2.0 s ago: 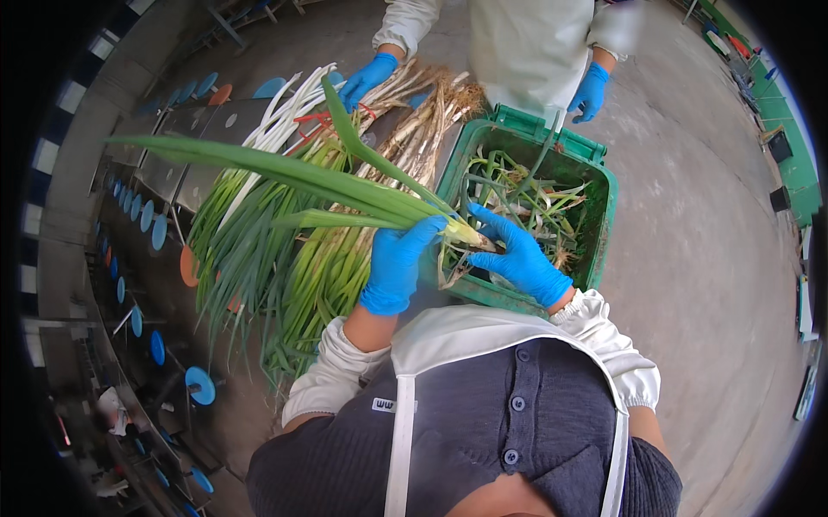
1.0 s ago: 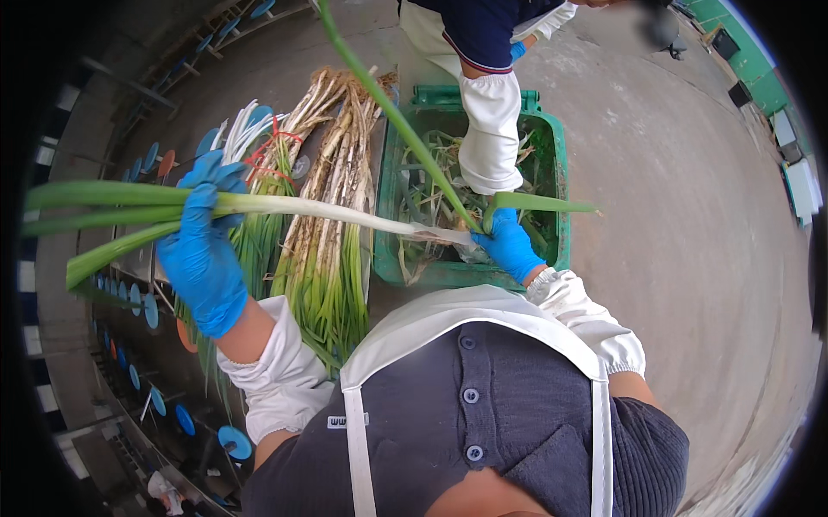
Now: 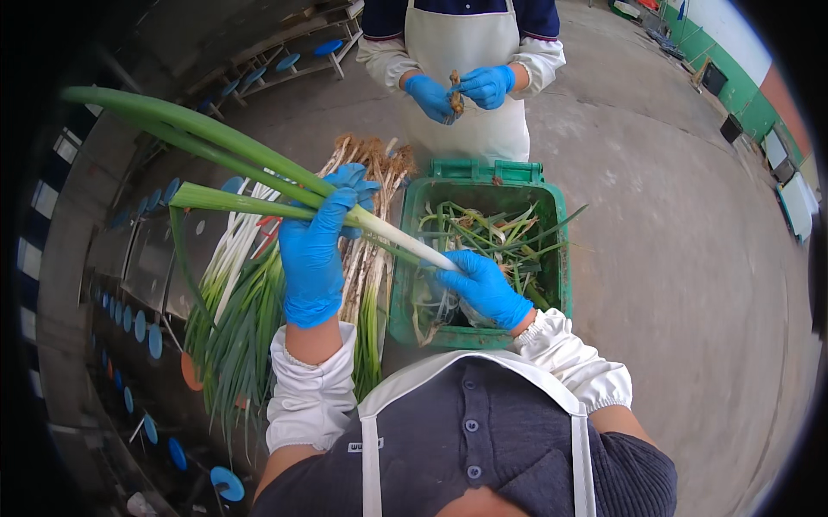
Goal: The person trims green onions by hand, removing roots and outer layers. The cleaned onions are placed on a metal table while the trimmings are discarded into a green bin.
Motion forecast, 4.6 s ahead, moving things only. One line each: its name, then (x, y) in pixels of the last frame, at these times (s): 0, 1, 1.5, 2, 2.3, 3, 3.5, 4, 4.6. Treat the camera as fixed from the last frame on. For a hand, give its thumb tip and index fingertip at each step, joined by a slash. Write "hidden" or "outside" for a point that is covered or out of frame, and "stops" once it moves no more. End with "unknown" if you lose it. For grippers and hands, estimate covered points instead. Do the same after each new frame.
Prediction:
green onion: (362, 218) (283, 226) (309, 247) (256, 253) (256, 261) (261, 274) (275, 287) (264, 295) (270, 283)
left hand: (354, 197)/(353, 174) (323, 207)/(334, 189) (350, 233)/(366, 221) (264, 241)/(276, 225) (267, 253)/(273, 234) (318, 254)/(336, 237) (331, 276)/(343, 273) (338, 286)/(345, 284) (260, 281)/(269, 267)
right hand: (441, 277)/(437, 262) (469, 268)/(464, 249) (475, 269)/(473, 254) (490, 271)/(492, 264) (495, 255)/(496, 261) (399, 271)/(388, 254) (421, 269)/(420, 270) (412, 269)/(414, 275) (474, 284)/(457, 273)

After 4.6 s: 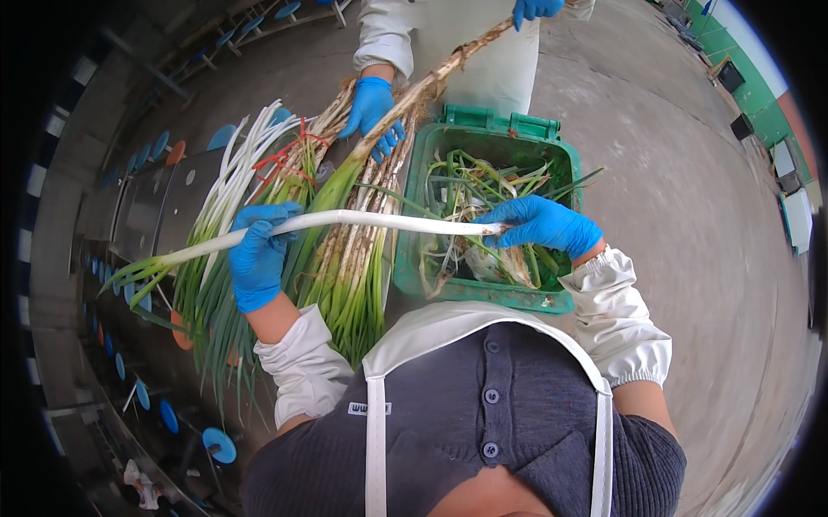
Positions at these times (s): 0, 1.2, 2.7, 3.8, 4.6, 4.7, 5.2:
green onion: (274, 227) (276, 229) (299, 251) (317, 261) (383, 212) (391, 208) (439, 183)
left hand: (262, 226)/(273, 210) (283, 212)/(288, 201) (331, 212)/(344, 204) (378, 221)/(389, 207) (335, 233)/(350, 220) (332, 228)/(346, 218) (447, 267)/(449, 260)
right hand: (500, 237)/(482, 224) (516, 194)/(517, 163) (544, 196)/(535, 182) (536, 222)/(539, 205) (421, 245)/(418, 228) (428, 238)/(427, 222) (436, 241)/(428, 233)

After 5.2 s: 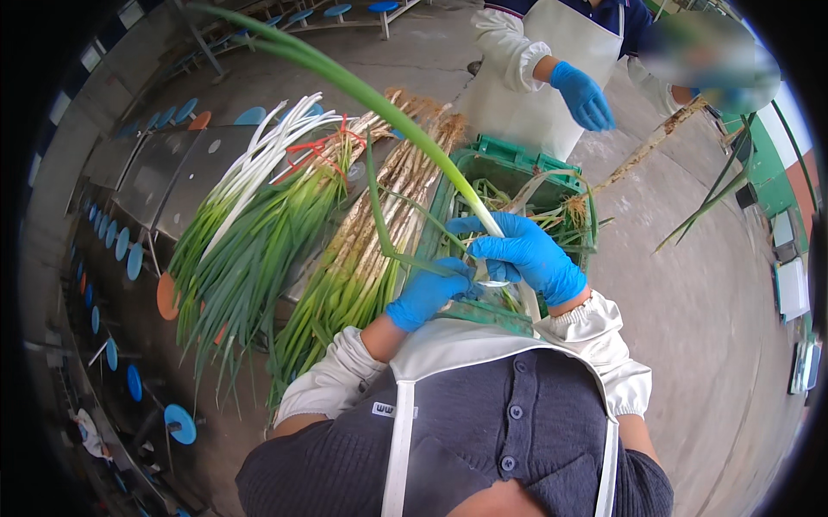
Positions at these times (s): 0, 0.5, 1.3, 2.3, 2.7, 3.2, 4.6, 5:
green onion: (472, 200) (514, 184) (504, 272) (352, 270) (229, 206) hidden hidden hidden
left hand: (467, 280)/(469, 274) (486, 266)/(480, 266) (371, 152)/(386, 138) (334, 267)/(341, 259) (205, 219)/(194, 200) (469, 289)/(478, 283) (432, 286)/(428, 286) (435, 281)/(426, 285)
right hand: (475, 246)/(465, 239) (540, 223)/(524, 237) (543, 315)/(533, 316) (538, 307)/(544, 302) (444, 87)/(437, 66) (535, 364)/(533, 362) (533, 343)/(527, 350) (519, 352)/(523, 344)

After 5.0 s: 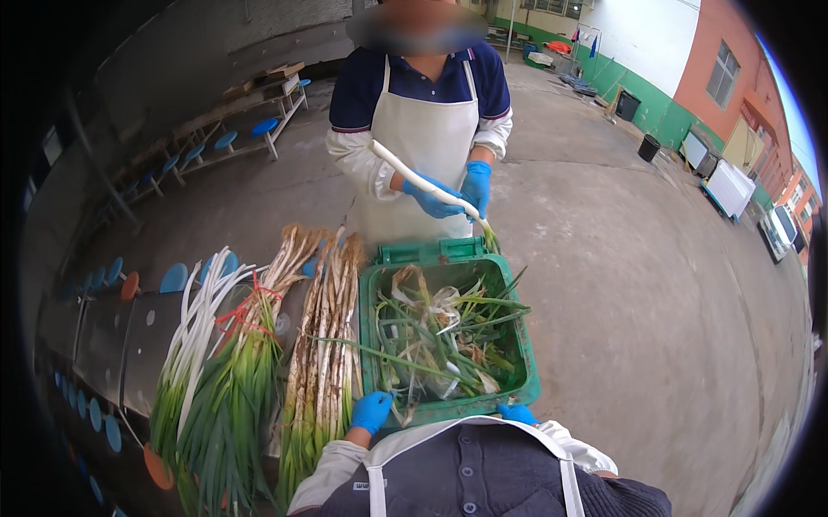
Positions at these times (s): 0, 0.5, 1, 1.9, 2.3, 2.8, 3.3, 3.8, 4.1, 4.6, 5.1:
green onion: hidden hidden (321, 379) (298, 376) (314, 391) (252, 405) (210, 334) (238, 296) (429, 302) (487, 332) (398, 350)
left hand: (393, 395)/(387, 401) (390, 393)/(385, 401) (327, 382)/(322, 375) (305, 387)/(304, 384) (318, 402)/(317, 397) (256, 413)/(260, 410) (207, 312)/(213, 307) (245, 314)/(244, 288) (403, 372)/(370, 304) (359, 372)/(332, 339) (353, 355)/(347, 335)
right hand: (498, 420)/(499, 411) (498, 412)/(498, 411) (502, 412)/(506, 408) (485, 374)/(484, 388) (374, 277)/(369, 271) (342, 256)/(340, 254) (283, 346)/(269, 335) (267, 410)/(265, 401) (415, 319)/(396, 302) (498, 325)/(481, 314) (405, 348)/(382, 342)

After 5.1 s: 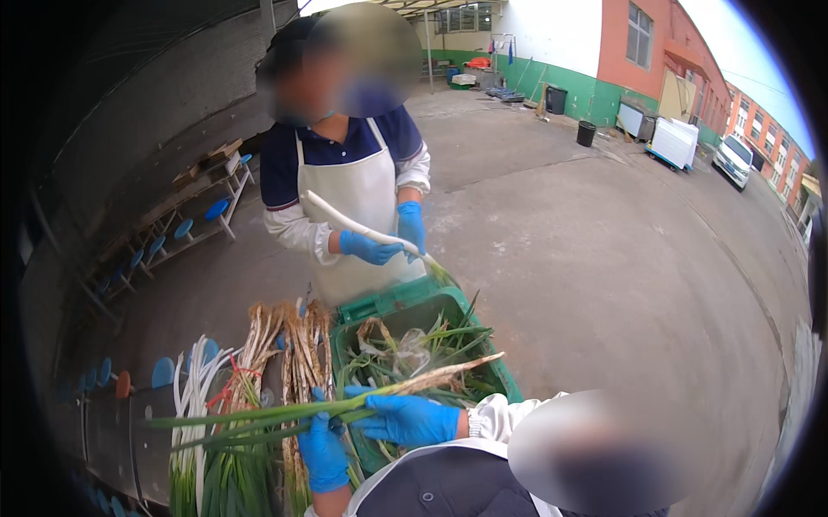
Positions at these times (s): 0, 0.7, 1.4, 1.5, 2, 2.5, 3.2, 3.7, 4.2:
green onion: (369, 399) (318, 436) (340, 431) (344, 432) (321, 439) (264, 453) (196, 405) (217, 393) (327, 438)
left hand: (328, 412)/(322, 395) (272, 427)/(272, 412) (345, 425)/(344, 405) (347, 427)/(347, 407) (320, 429)/(329, 415) (218, 452)/(225, 428) (158, 405)/(160, 382) (179, 381)/(178, 359) (358, 418)/(364, 412)
right hand: (372, 397)/(353, 395) (349, 439)/(327, 418) (364, 435)/(353, 422) (363, 434)/(355, 425) (381, 429)/(382, 421) (461, 388)/(459, 385) (490, 358)/(486, 354) (397, 433)/(386, 431) (407, 418)/(401, 413)

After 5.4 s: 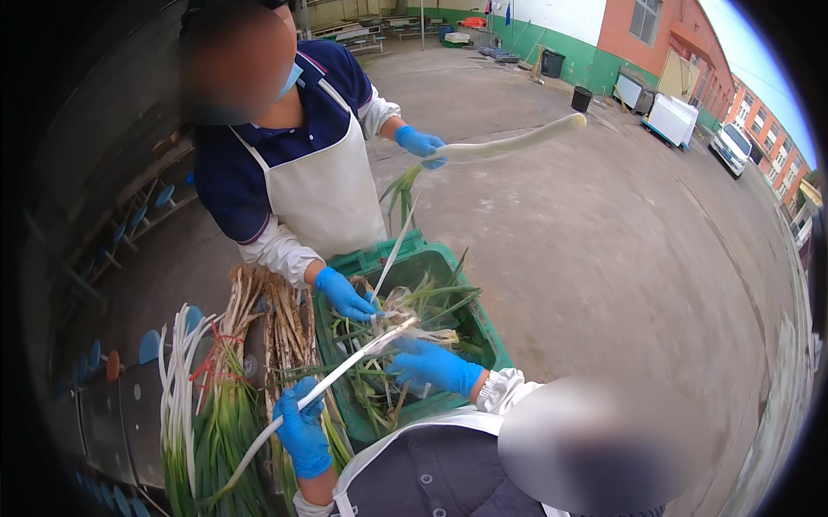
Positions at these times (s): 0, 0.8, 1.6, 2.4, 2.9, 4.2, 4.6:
green onion: (282, 420) (293, 428) (230, 434) (232, 417) (230, 429) (315, 376) (364, 360)
left hand: (283, 394)/(298, 384) (302, 401)/(318, 392) (211, 422)/(229, 406) (196, 420)/(208, 404) (199, 423)/(217, 409) (303, 369)/(317, 352) (356, 370)/(363, 360)
right hand: (400, 353)/(392, 353) (399, 372)/(390, 378) (440, 318)/(438, 322) (370, 297)/(368, 303) (351, 277)/(360, 330) (433, 283)/(416, 292) (403, 328)/(386, 328)

